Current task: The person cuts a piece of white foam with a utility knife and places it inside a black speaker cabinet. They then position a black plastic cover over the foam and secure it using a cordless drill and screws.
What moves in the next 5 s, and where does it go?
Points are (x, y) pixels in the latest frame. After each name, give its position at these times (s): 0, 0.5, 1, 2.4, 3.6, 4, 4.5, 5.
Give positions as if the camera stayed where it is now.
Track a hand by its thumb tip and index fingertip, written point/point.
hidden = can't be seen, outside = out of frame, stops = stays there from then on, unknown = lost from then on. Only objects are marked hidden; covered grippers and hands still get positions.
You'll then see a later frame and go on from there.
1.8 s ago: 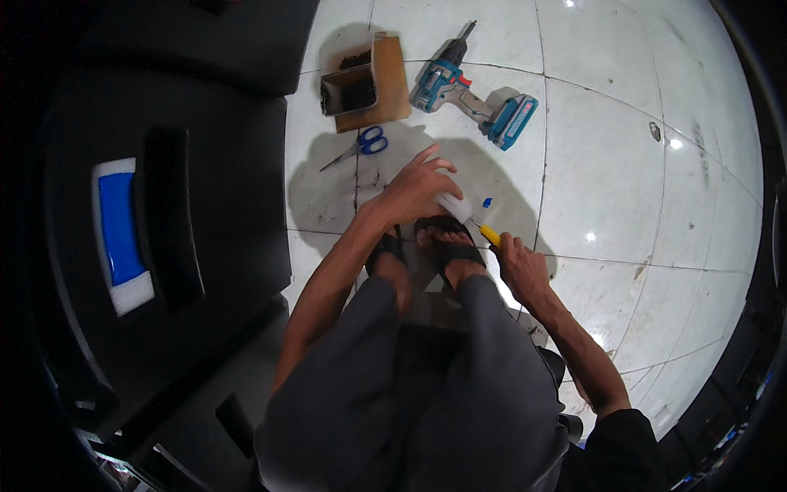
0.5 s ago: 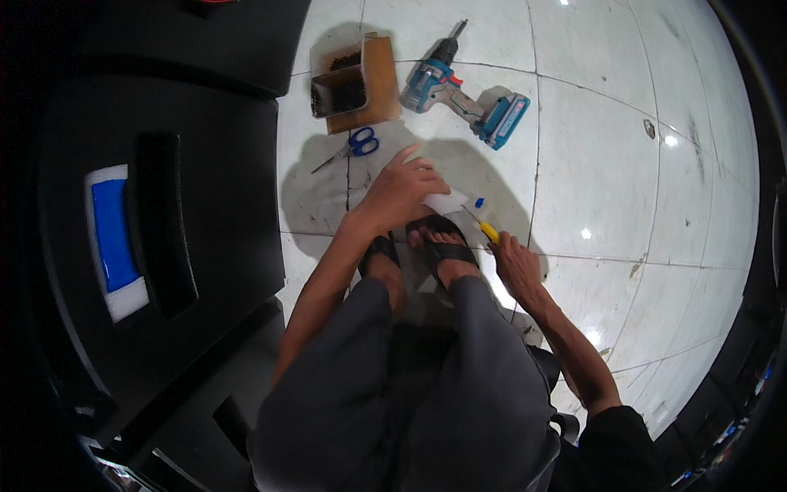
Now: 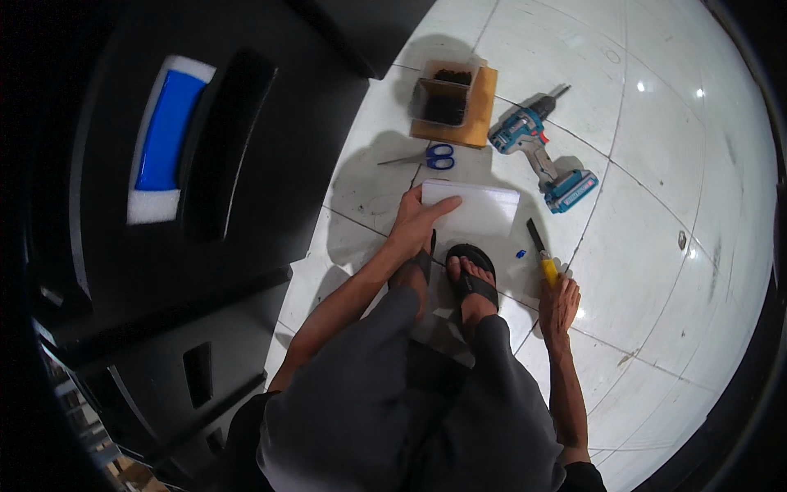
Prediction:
large white foam piece: (471, 209) (476, 214) (422, 230) (340, 146) (198, 118) (204, 116) (210, 113) (207, 130)
narrow white foam offcut: hidden hidden hidden (534, 74) (491, 72) stops
left hand: (458, 201)/(456, 190) (445, 179)/(452, 181) (380, 201)/(393, 189) (320, 170)/(317, 163) (226, 155)/(184, 147) (247, 139)/(185, 134) (256, 122)/(199, 121) (253, 128)/(205, 118)
right hand: (546, 285)/(560, 275) (498, 255)/(534, 193) (454, 277)/(456, 214) (543, 97)/(553, 71) (251, 139)/(206, 107) (252, 133)/(207, 105) (255, 120)/(217, 93) (281, 88)/(239, 58)

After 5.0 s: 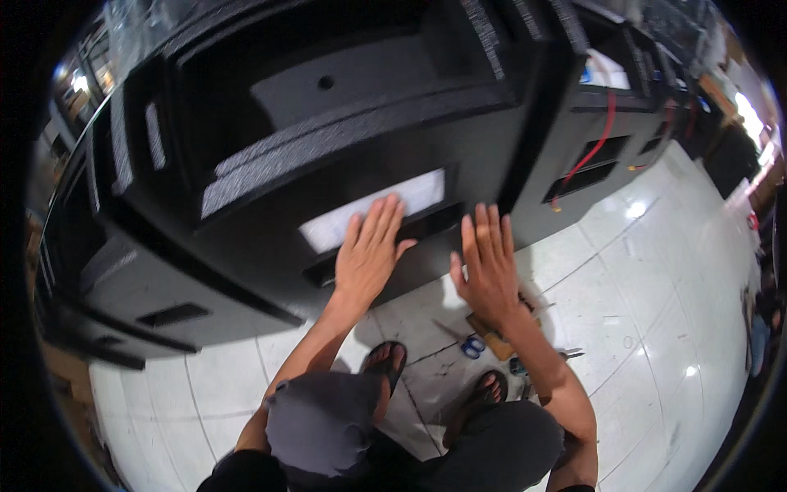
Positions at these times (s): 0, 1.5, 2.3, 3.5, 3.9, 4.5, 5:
large white foam piece: (386, 209) (370, 199) hidden (367, 196) (372, 197) (362, 196) (364, 204)
narrow white foam offcut: (544, 308) (544, 308) (592, 307) (596, 299) stops
yellow utility knife: (483, 461) (483, 461) (483, 461) (483, 461) (503, 461) (575, 360) (597, 307)
teal cordless drill: (521, 373) (533, 388) (574, 331) stops
left hand: (411, 243)/(397, 205) (397, 231)/(389, 193) unknown
right hand: (461, 255)/(467, 218) (535, 426)/(545, 423) (577, 323)/(603, 318) (515, 415)/(532, 411) (497, 458)/(503, 458) (581, 354)/(564, 369) (586, 320)/(590, 315)

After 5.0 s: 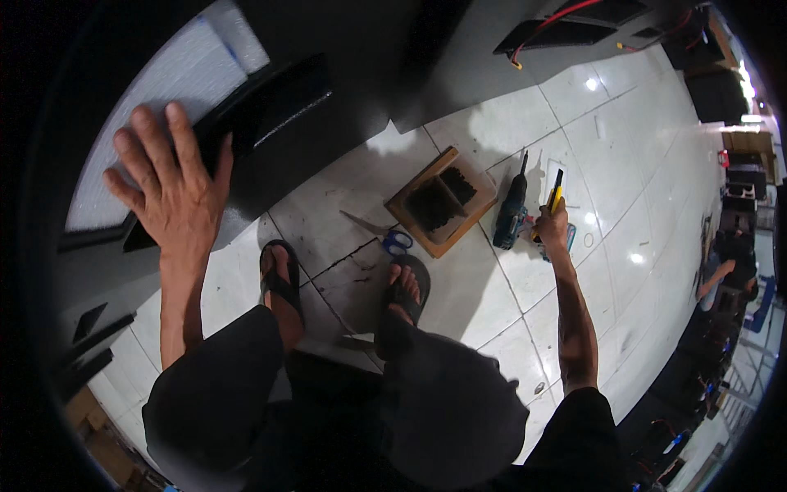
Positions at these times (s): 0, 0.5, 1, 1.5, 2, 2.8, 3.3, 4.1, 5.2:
large white foam piece: (170, 111) (220, 81) (234, 82) (242, 90) (237, 85) (199, 108) (182, 112) (207, 96) (185, 105)
yellow utility knife: (557, 197) (531, 176) (533, 185) stops
black rectangular plastic cover: hidden hidden hidden hidden hidden (328, 119) (307, 134) (750, 257) (756, 187)
left hand: (230, 143)/(176, 106) (236, 139)/(226, 80) (242, 139)/(234, 82) (247, 145)/(243, 92) (243, 145)/(238, 88) (230, 150)/(214, 101) (231, 150)/(209, 98) (236, 144)/(215, 94) (221, 152)/(192, 108)
right hand: (541, 207)/(546, 200) (530, 181)/(535, 179) (568, 96)/(567, 86) unknown

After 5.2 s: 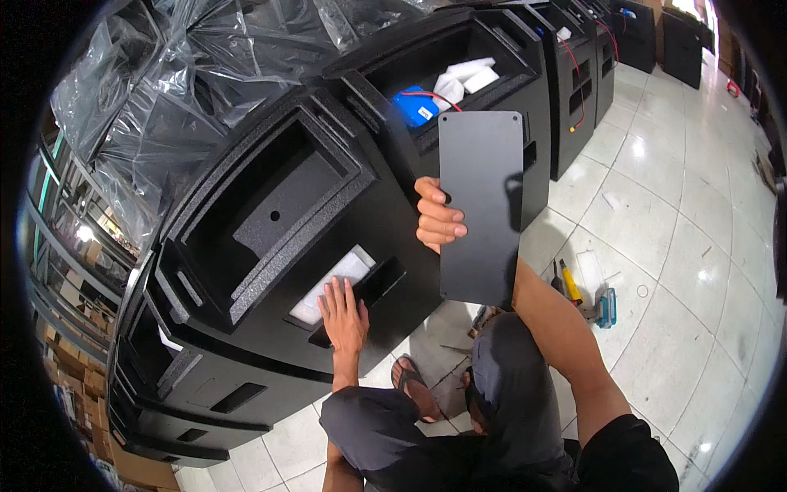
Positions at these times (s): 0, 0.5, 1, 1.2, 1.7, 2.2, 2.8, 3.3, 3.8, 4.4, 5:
black rectangular plastic cover: (480, 207) (485, 207) (472, 214) (466, 214) (471, 215) (427, 312) (353, 287) (343, 284) (352, 280) stops
right hand: (450, 178)/(447, 200) (465, 174)/(453, 194) (445, 188)/(439, 211) (442, 192)/(432, 215) (433, 191)/(439, 213) (387, 299)/(424, 329) (393, 258)/(409, 256) (389, 254)/(405, 259) (386, 254)/(403, 258) (371, 287)/(356, 266) (371, 293)/(349, 269)

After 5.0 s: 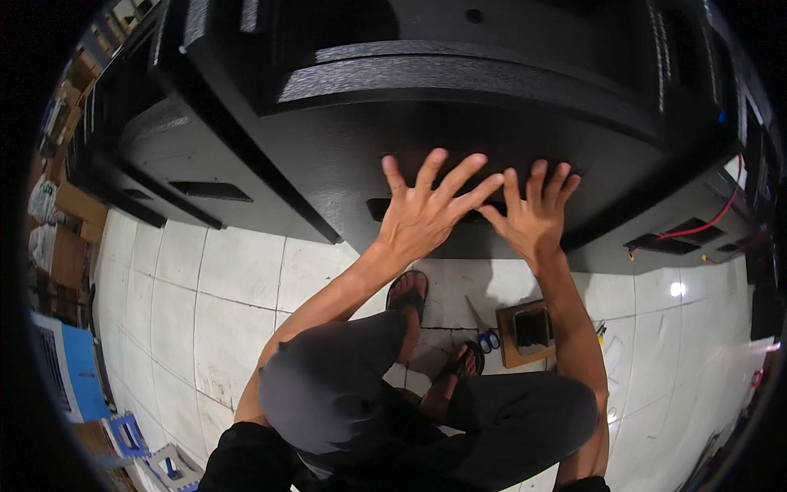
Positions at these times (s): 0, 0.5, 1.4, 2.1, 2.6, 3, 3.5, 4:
black rectangular plastic cover: (480, 172) (475, 169) (435, 168) (437, 162) (446, 157) (440, 151) (448, 159) (452, 160)
small black screw: hidden hidden hidden hidden hidden (571, 319) (607, 322) (600, 323)
left hand: (467, 200)/(497, 177) (486, 207)/(512, 174) (452, 193)/(483, 161) (448, 193)/(482, 159) (449, 194)/(480, 159) (444, 195)/(474, 159) (444, 197)/(479, 163) (443, 198)/(480, 164)
right hand: (480, 205)/(501, 166) (501, 212)/(521, 163) (512, 393)/(524, 376) (568, 352)/(571, 343) (547, 320)/(545, 321) (575, 319)/(576, 318) (610, 326)/(609, 323) (601, 321)/(601, 320)

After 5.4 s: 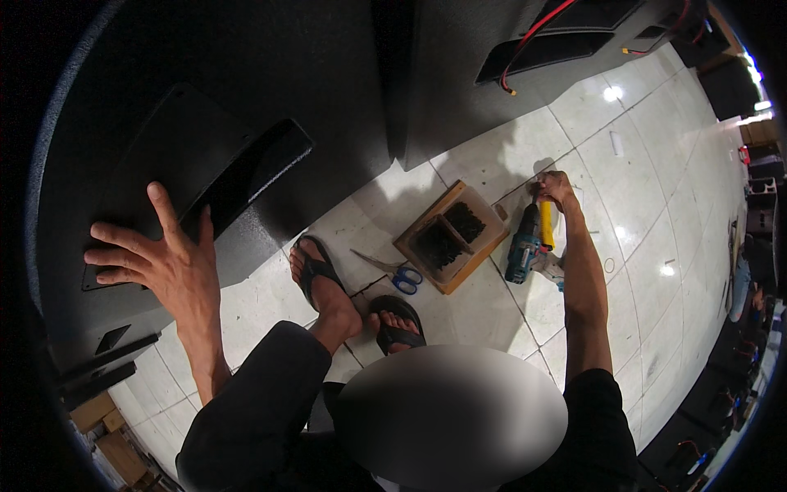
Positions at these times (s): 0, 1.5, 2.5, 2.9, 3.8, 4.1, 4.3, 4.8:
teal cordless drill: (540, 258) (540, 258) (540, 258) (540, 258) (543, 259) (549, 280) (559, 299) (574, 334)
black rectangular plastic cover: (162, 187) hidden hidden hidden (175, 184) (175, 179) (179, 175) (169, 183)
small black screw: (539, 181) (537, 178) (534, 181) (538, 178) (531, 177) (543, 179) (562, 165) (569, 76)
right hand: (538, 175)/(537, 183) (540, 174)/(535, 179) (532, 177)/(531, 186) (548, 203)/(549, 201) (538, 256)/(543, 233) (539, 278)/(555, 254) (539, 301)/(568, 273) (560, 298)/(570, 291)

